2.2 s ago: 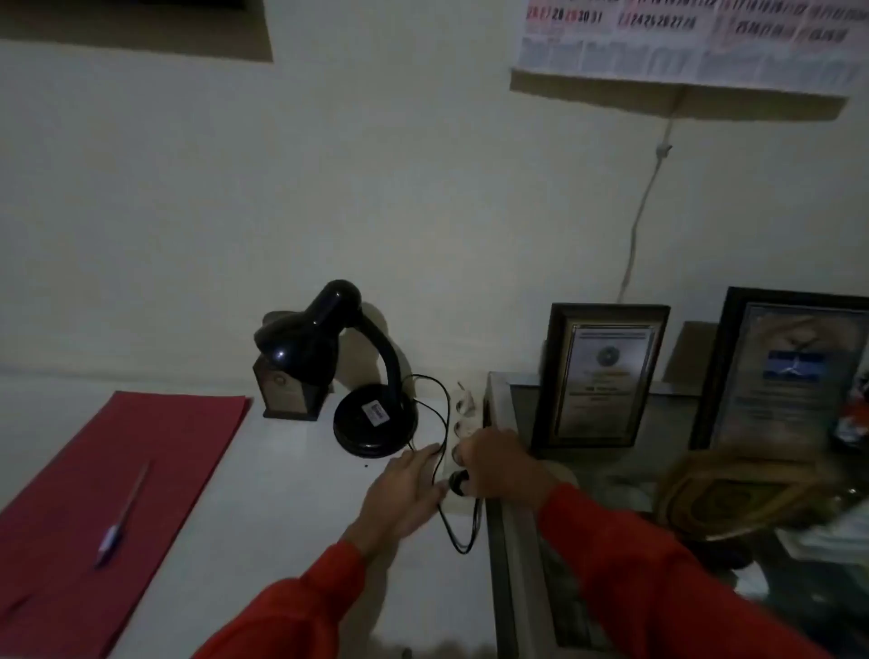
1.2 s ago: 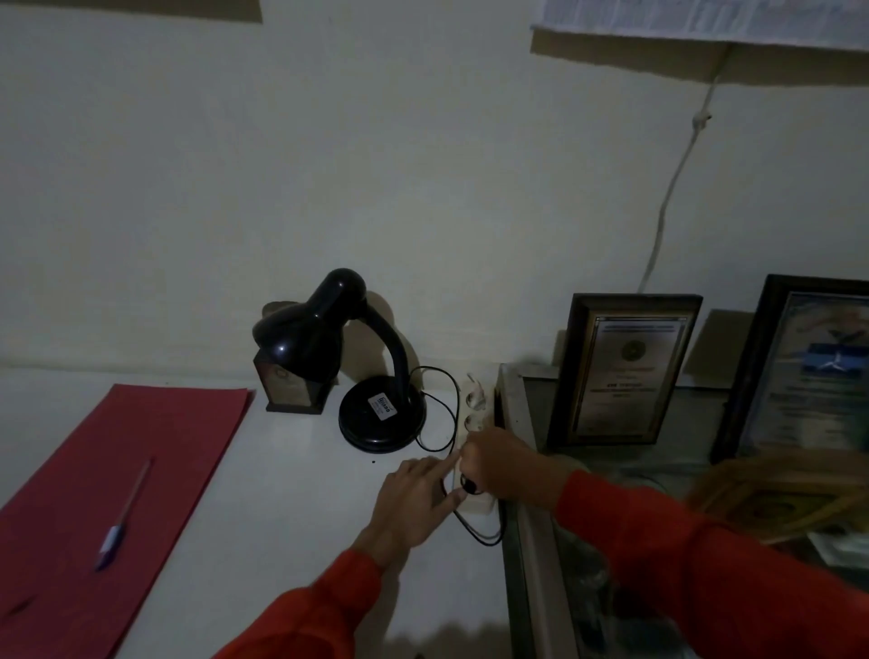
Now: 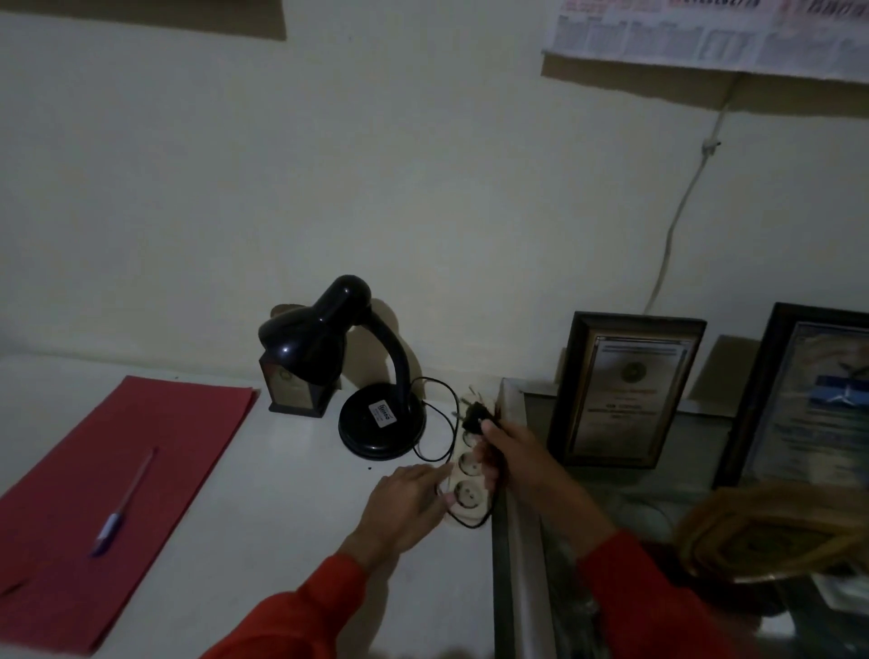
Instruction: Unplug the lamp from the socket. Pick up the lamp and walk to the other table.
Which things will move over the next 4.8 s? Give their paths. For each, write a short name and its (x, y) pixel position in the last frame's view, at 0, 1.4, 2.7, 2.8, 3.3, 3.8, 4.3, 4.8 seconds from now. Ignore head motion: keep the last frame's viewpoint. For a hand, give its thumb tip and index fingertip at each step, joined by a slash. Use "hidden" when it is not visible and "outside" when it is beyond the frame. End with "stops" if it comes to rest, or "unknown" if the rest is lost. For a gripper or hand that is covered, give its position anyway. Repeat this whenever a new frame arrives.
black two-pin lamp plug with cord: (477, 420) (478, 436) outside hidden hidden hidden hidden hidden
left hand: (453, 490)/(452, 459) (354, 327)/(377, 326) outside unknown
right hand: (479, 424)/(471, 439) (478, 441)/(468, 444) outside unknown

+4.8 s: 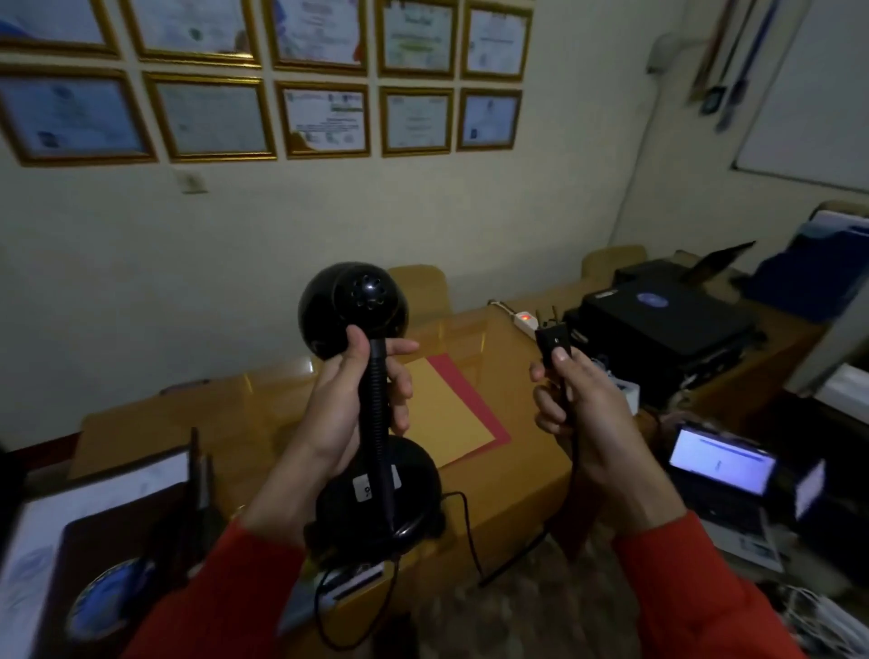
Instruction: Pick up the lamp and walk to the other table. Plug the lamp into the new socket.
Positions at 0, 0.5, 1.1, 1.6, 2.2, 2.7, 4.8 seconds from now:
black gooseneck desk lamp: (371, 410) (513, 351) (540, 338) (525, 363) (515, 370) (529, 352) (509, 375)
black two-pin lamp plug with cord: (554, 344) (626, 294) (632, 275) (619, 270) (595, 268) (586, 271) (542, 310)
left hand: (359, 325)/(421, 349) (514, 300)/(542, 312) (555, 304)/(560, 316) (538, 340)/(543, 342) (536, 336)/(533, 341) (579, 329)/(569, 332) (562, 354)/(548, 349)
right hand: (550, 345)/(545, 359) (630, 295)/(622, 302) (638, 273)/(637, 277) (627, 266)/(620, 266) (609, 263)/(597, 264) (598, 260)/(587, 262) (547, 303)/(543, 305)

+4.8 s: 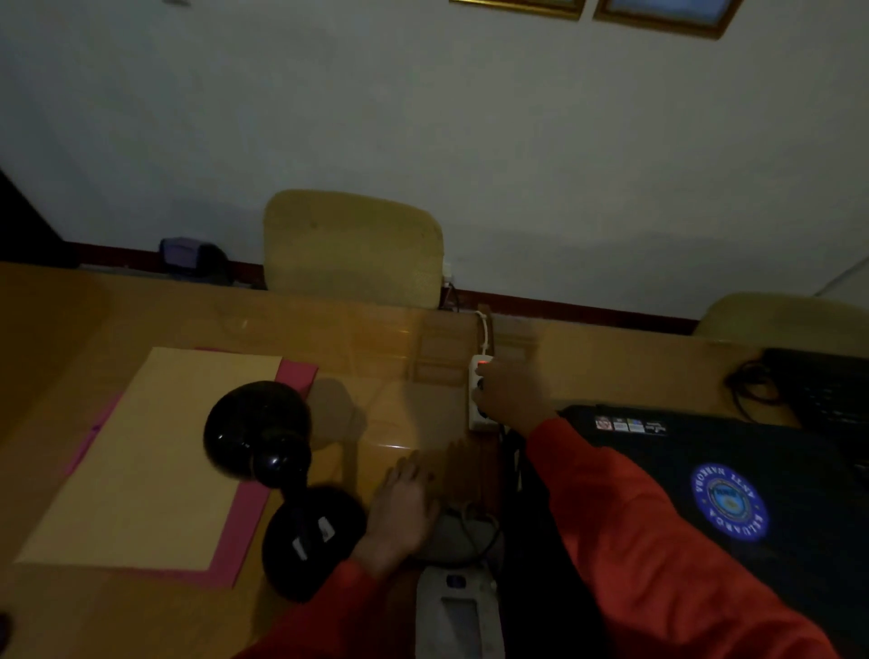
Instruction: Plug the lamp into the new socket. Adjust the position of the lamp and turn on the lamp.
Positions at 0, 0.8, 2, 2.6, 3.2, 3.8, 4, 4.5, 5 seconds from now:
black gooseneck desk lamp: (288, 486) (304, 486) (337, 578) (340, 572) (341, 574) (344, 567) (344, 566) (343, 575) (341, 580)
left hand: (435, 495)/(432, 465) (279, 603)/(288, 551) outside/(337, 616) outside/(340, 604) outside/(345, 603) outside/(342, 600) outside/(338, 598) outside outside
right hand: (482, 382)/(485, 378) (305, 550)/(312, 526) (313, 614)/(351, 521) (320, 597)/(338, 534) (314, 597)/(331, 536) (316, 601)/(336, 534) stops

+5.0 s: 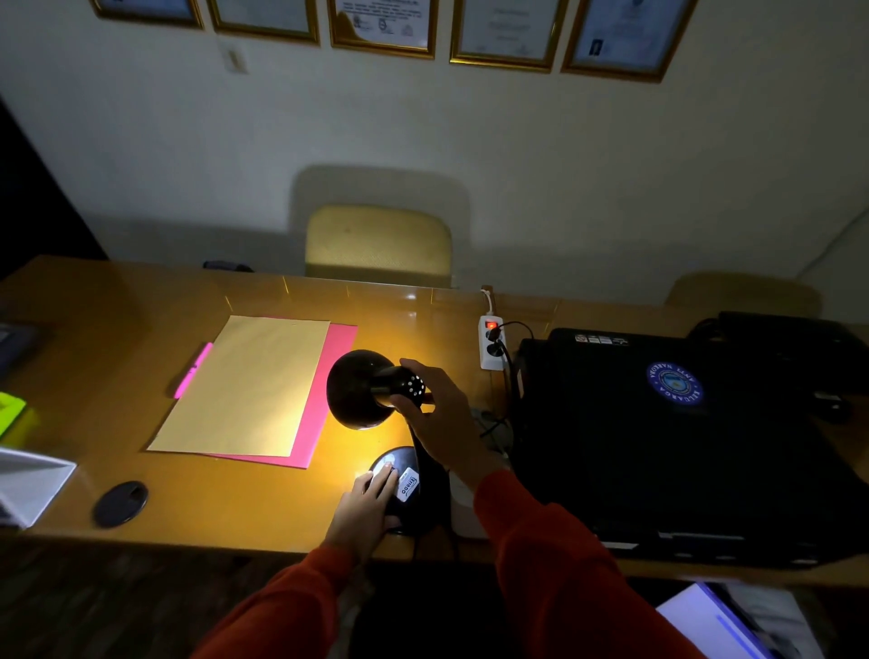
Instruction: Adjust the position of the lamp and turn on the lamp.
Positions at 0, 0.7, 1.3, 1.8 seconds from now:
left hand: (397, 583)/(388, 519) (399, 520)/(388, 467) (395, 578)/(382, 512) (398, 516)/(390, 465)

